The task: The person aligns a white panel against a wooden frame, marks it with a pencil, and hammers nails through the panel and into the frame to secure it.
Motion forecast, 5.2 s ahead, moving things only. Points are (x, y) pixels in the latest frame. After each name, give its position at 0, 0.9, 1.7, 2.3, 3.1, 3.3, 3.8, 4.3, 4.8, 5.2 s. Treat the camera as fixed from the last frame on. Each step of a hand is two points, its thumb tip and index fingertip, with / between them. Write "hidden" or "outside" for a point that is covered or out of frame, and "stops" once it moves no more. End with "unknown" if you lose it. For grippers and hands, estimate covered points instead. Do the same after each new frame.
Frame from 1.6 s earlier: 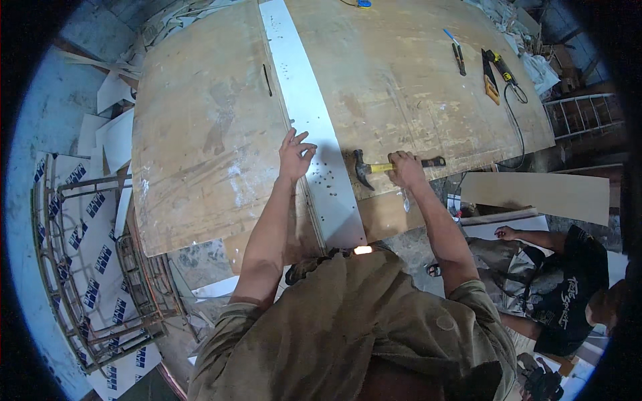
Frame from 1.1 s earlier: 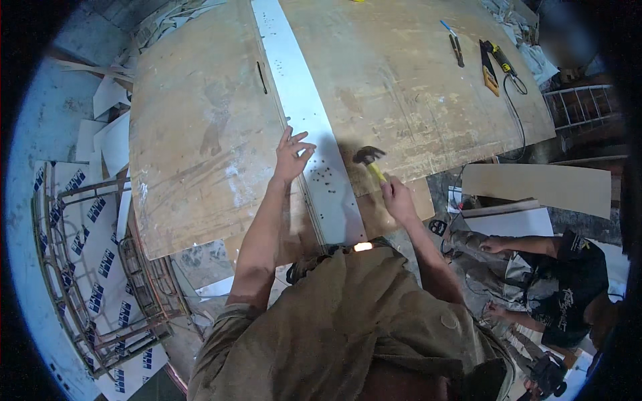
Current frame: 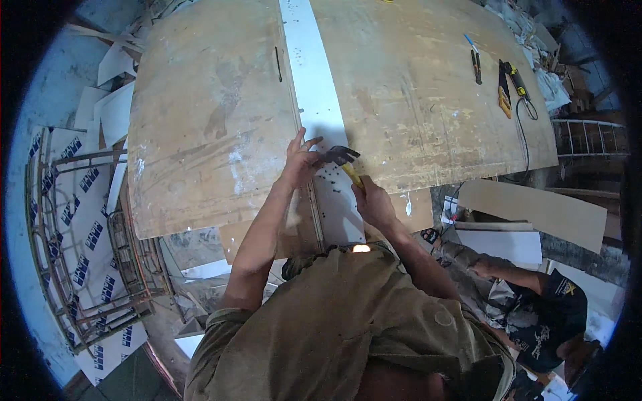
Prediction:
claw hammer with yellow and black handle: (355, 179) (359, 176) (349, 172) (348, 176) (370, 172) (358, 162) (345, 167) (331, 172) (388, 185) (389, 187)
left hand: (317, 153)/(314, 142) (311, 160)/(317, 155) (313, 157)/(317, 151) (312, 156)/(316, 151) (318, 172)/(300, 149) (315, 182)/(294, 159) (312, 179)/(296, 159) (315, 179)/(297, 161) (315, 169)/(290, 146) (303, 131)/(279, 113)
right hand: (351, 183)/(357, 179) (357, 183)/(362, 181) (347, 181)/(353, 176) (347, 182)/(353, 174) (368, 177)/(374, 174) (357, 170)/(362, 167) (341, 176)/(347, 172) (337, 180)/(344, 177) (386, 187)/(381, 182) (390, 210)/(385, 201)

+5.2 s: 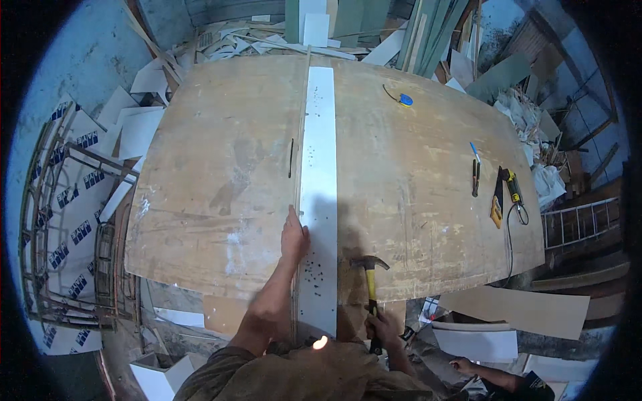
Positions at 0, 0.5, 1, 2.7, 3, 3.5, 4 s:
claw hammer with yellow and black handle: (372, 294) (371, 217) (361, 204) (365, 203) (356, 130) (342, 89) (334, 90)
left hand: (306, 228)/(289, 205) (345, 184)/(335, 163) (312, 94)/(308, 87) (312, 82)/(311, 80) (317, 85)/(315, 83) stops
right hand: (368, 315)/(366, 306) (367, 231)/(367, 230) (361, 220)/(367, 217) (362, 221)/(365, 217) (355, 148)/(362, 134) (346, 105)/(349, 89) (343, 105)/(342, 90)

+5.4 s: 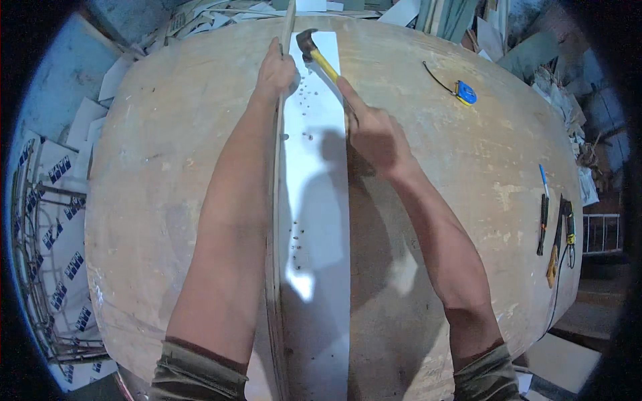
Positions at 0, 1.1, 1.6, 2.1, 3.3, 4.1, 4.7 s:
claw hammer with yellow and black handle: (332, 74) (334, 81) (355, 83) (420, 282) hidden hidden hidden
left hand: (288, 53)/(275, 38) (316, 73)/(288, 45) (318, 71)/(291, 43) (223, 123)/(203, 81) (291, 391)/(285, 377) outside outside
right hand: (356, 113)/(349, 75) (355, 111)/(349, 74) (369, 110)/(363, 70) (424, 316)/(446, 291) (476, 307)/(477, 300) outside outside

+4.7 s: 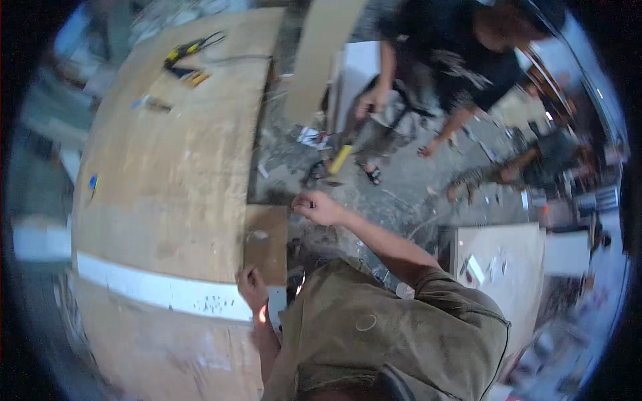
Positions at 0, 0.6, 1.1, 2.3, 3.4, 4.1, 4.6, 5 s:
claw hammer with yellow and black handle: (344, 152) (344, 152) (344, 152) (340, 160) (355, 111) (393, 80) (415, 37) (409, 11)
small metal nail: hidden hidden hidden (257, 157) hidden outside stops
left hand: (255, 267)/(252, 264) (237, 266)/(245, 269) (244, 275)/(248, 279) (249, 154)/(248, 149) (314, 23)/(313, 24) outside stops
right hand: (298, 209)/(295, 205) (368, 210)/(367, 204) (371, 152)/(400, 120) (338, 174)/(347, 173) (349, 124)/(356, 134) (385, 88)/(385, 96) (406, 44)/(405, 49) (406, 17)/(408, 18)

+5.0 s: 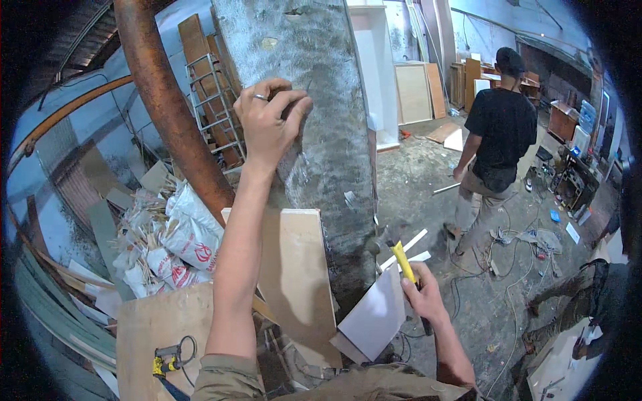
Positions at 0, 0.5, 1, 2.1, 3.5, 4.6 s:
claw hammer with yellow and black handle: (407, 273) (385, 147) (391, 129) (377, 109) (436, 279) (464, 370)
left hand: (306, 101)/(300, 95) (310, 100)/(297, 97) (312, 99)/(296, 96) (316, 101)/(300, 100) (274, 93)/(267, 89) outside
right hand: (405, 276)/(407, 266) (385, 159)/(381, 144) (380, 135)/(383, 128) (369, 113)/(367, 98) (430, 277)/(432, 274) (458, 373)/(459, 373)

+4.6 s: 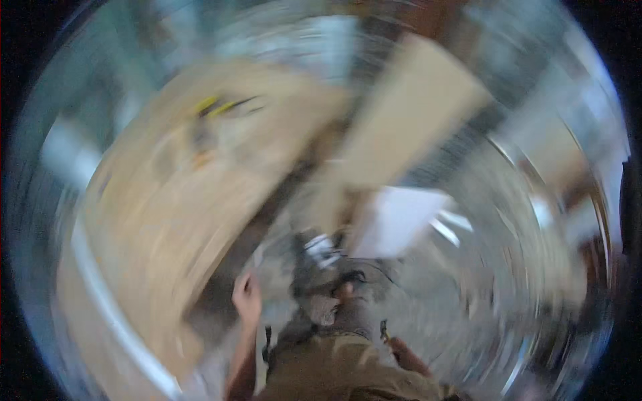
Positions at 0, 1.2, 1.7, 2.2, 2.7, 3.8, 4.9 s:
claw hammer with yellow and black handle: (388, 341) hidden (282, 335) (296, 366) outside (110, 319) (96, 302)
small metal nail: hidden hidden outside (106, 347) (87, 288) (93, 287) (94, 287)
left hand: (254, 278)/(252, 270) outside outside (94, 327)/(96, 325) (88, 289)/(89, 285) (95, 288)/(95, 286) (97, 291)/(97, 286)
right hand: (382, 338)/(382, 340) (303, 311)/(308, 311) (276, 337)/(284, 338) (291, 368)/(297, 371) outside (112, 332)/(114, 323) (96, 307)/(99, 303)

